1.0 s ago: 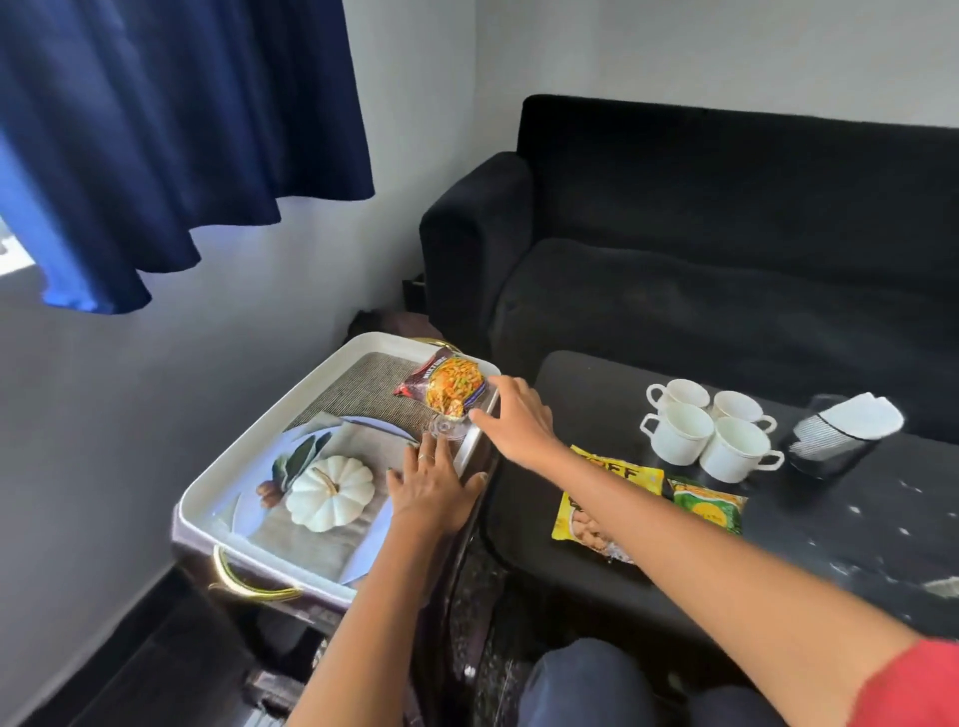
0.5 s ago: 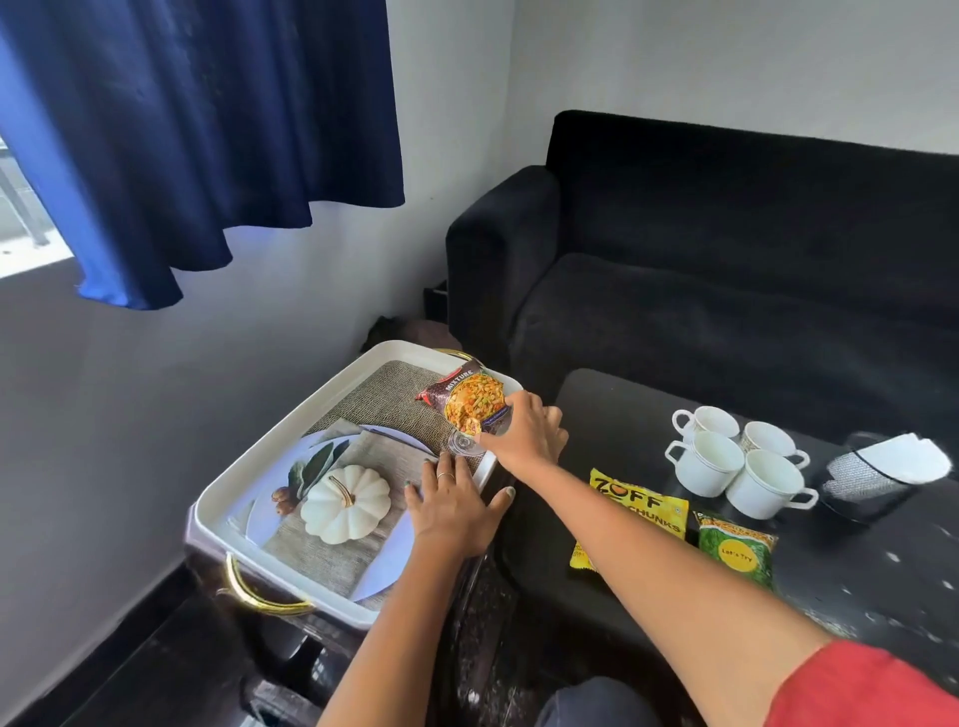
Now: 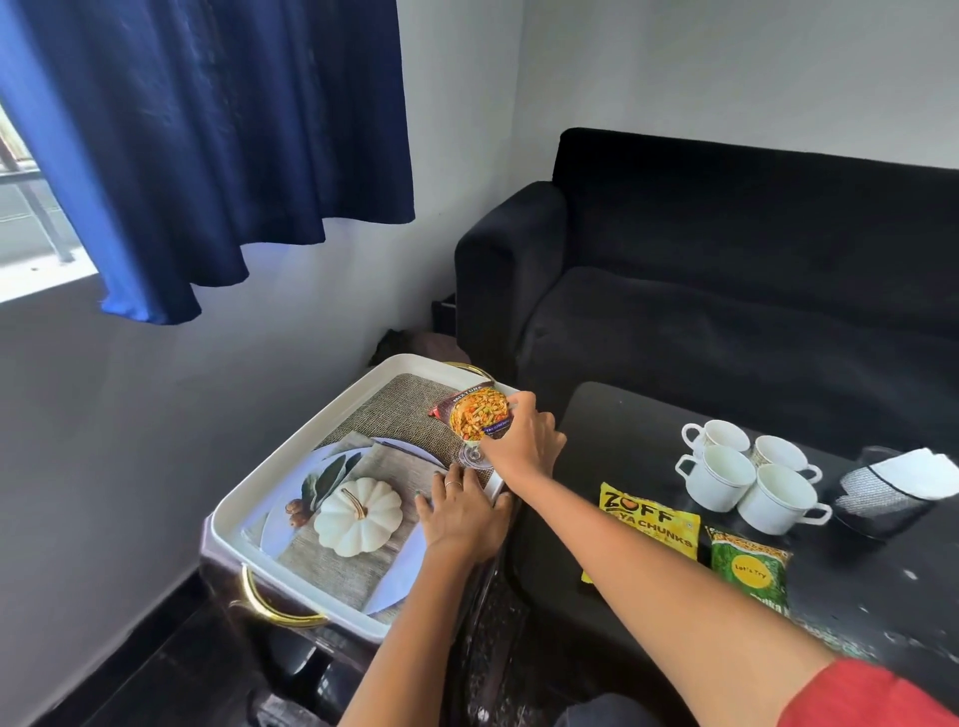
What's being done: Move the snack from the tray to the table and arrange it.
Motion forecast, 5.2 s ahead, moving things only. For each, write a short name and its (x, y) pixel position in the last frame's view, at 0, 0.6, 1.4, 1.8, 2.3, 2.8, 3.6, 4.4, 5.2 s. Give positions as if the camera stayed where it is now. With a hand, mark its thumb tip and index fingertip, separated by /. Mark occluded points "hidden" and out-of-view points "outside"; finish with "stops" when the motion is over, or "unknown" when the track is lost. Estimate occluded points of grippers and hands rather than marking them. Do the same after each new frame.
maroon Mixture snack packet: (475, 412) (542, 417) (692, 454) (683, 446) (701, 449) (692, 459) (840, 597) outside (882, 643)
left hand: (504, 486)/(469, 463) (519, 400)/(536, 418) (672, 436)/(660, 440) (667, 435)/(648, 432) (683, 441)/(666, 434) (679, 453)/(657, 441) (812, 556)/(774, 526) (847, 562)/(868, 553) (792, 608)/(781, 552)
right hand: (483, 434)/(509, 401) (552, 458)/(582, 413) (770, 511)/(776, 508) (709, 534)/(691, 528) (687, 527)/(678, 535) (666, 552)/(675, 565) (873, 562)/(858, 549) outside (846, 659)/(905, 620)

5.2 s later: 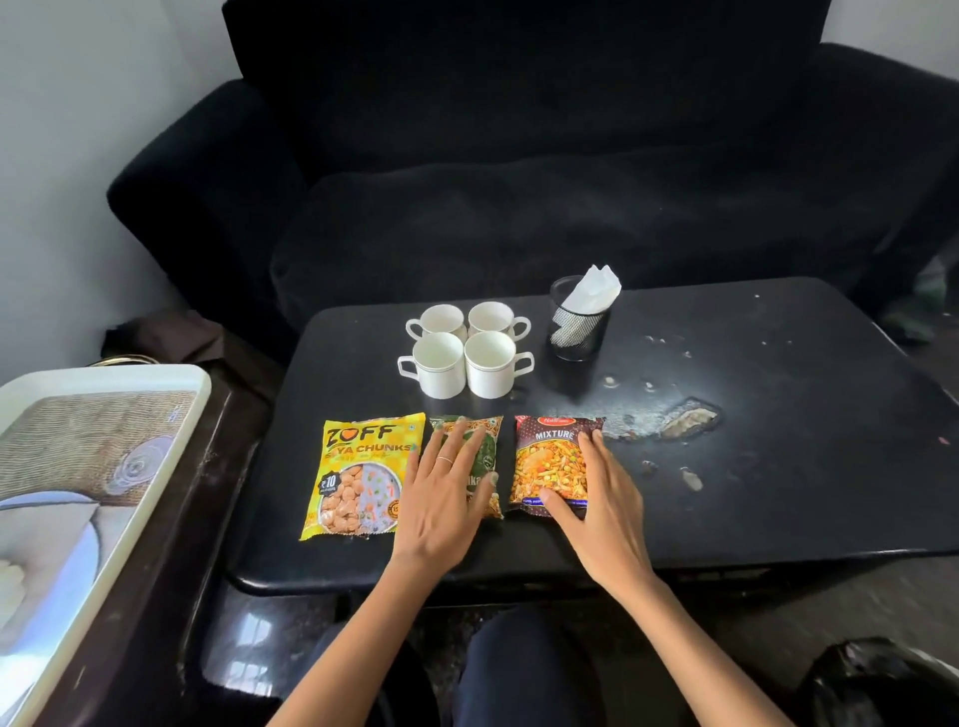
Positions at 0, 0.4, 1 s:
maroon Mixture snack packet: (554, 465) (539, 452) (533, 447)
left hand: (490, 468)/(479, 418) (486, 460)/(469, 412) (449, 479)/(433, 422)
right hand: (542, 487)/(583, 430) (524, 476)/(567, 414) (475, 490)/(494, 437)

